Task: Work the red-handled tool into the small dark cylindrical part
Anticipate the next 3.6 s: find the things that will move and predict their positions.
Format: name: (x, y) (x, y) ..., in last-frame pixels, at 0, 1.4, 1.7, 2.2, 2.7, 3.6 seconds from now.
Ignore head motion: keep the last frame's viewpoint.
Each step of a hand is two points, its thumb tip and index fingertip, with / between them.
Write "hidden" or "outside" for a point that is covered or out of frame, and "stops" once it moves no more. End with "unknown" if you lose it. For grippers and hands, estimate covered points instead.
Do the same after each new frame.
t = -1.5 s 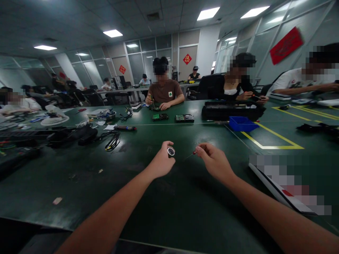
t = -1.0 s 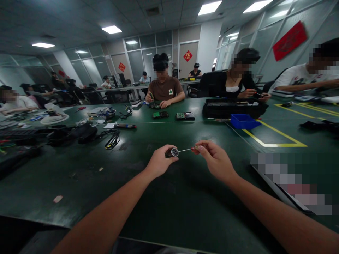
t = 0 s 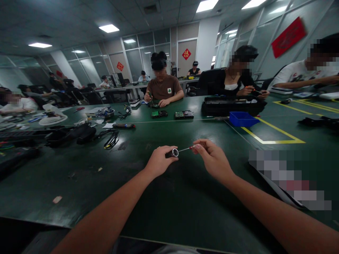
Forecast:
small red-handled screwdriver: (191, 147) (194, 150) (194, 147) (196, 148) (196, 148) (198, 146)
right hand: (196, 144)/(193, 144) (199, 144)/(195, 148) (201, 140)/(198, 142) (200, 140)/(197, 144) (201, 140)/(197, 144) (205, 139)/(201, 142)

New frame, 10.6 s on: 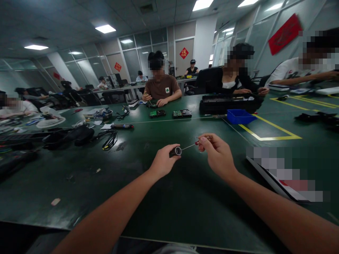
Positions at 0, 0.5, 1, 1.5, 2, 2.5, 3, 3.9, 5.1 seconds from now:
right hand: (201, 138)/(197, 139) (197, 140)/(194, 141) (194, 146)/(191, 146) (195, 143)/(190, 143) (201, 135)/(199, 140) (193, 140)/(195, 147) (197, 141)/(193, 142) (198, 138)/(195, 141) (196, 143)/(191, 140)

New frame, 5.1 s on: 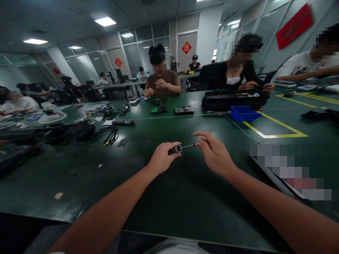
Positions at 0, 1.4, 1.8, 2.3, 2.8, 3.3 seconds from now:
dark cylindrical part with silver rim: (176, 149) (175, 152) (174, 147) (170, 146) (166, 146) (141, 138)
left hand: (180, 154)/(181, 144) (178, 156)/(179, 148) (176, 152)/(178, 143) (184, 162)/(181, 158) (175, 147)/(175, 144) (142, 130)/(144, 130)

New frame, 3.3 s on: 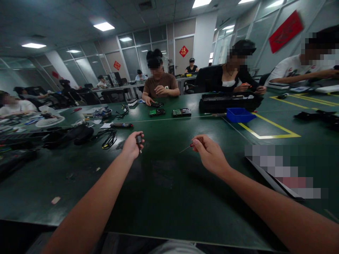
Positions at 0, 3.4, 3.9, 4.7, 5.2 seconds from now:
dark cylindrical part with silver rim: (139, 141) hidden hidden (94, 146) (170, 150)

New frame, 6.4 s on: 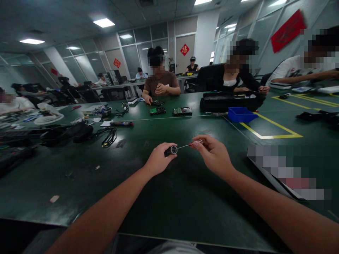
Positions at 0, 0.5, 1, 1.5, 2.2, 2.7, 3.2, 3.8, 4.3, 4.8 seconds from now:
right hand: (193, 142)/(192, 140) (190, 144)/(194, 147) (194, 142)/(189, 141) (193, 142)/(191, 139) (196, 137)/(193, 140) (192, 143)/(191, 143) (192, 143)/(190, 143) (199, 133)/(197, 139) (193, 139)/(191, 142) (193, 140)/(191, 142)

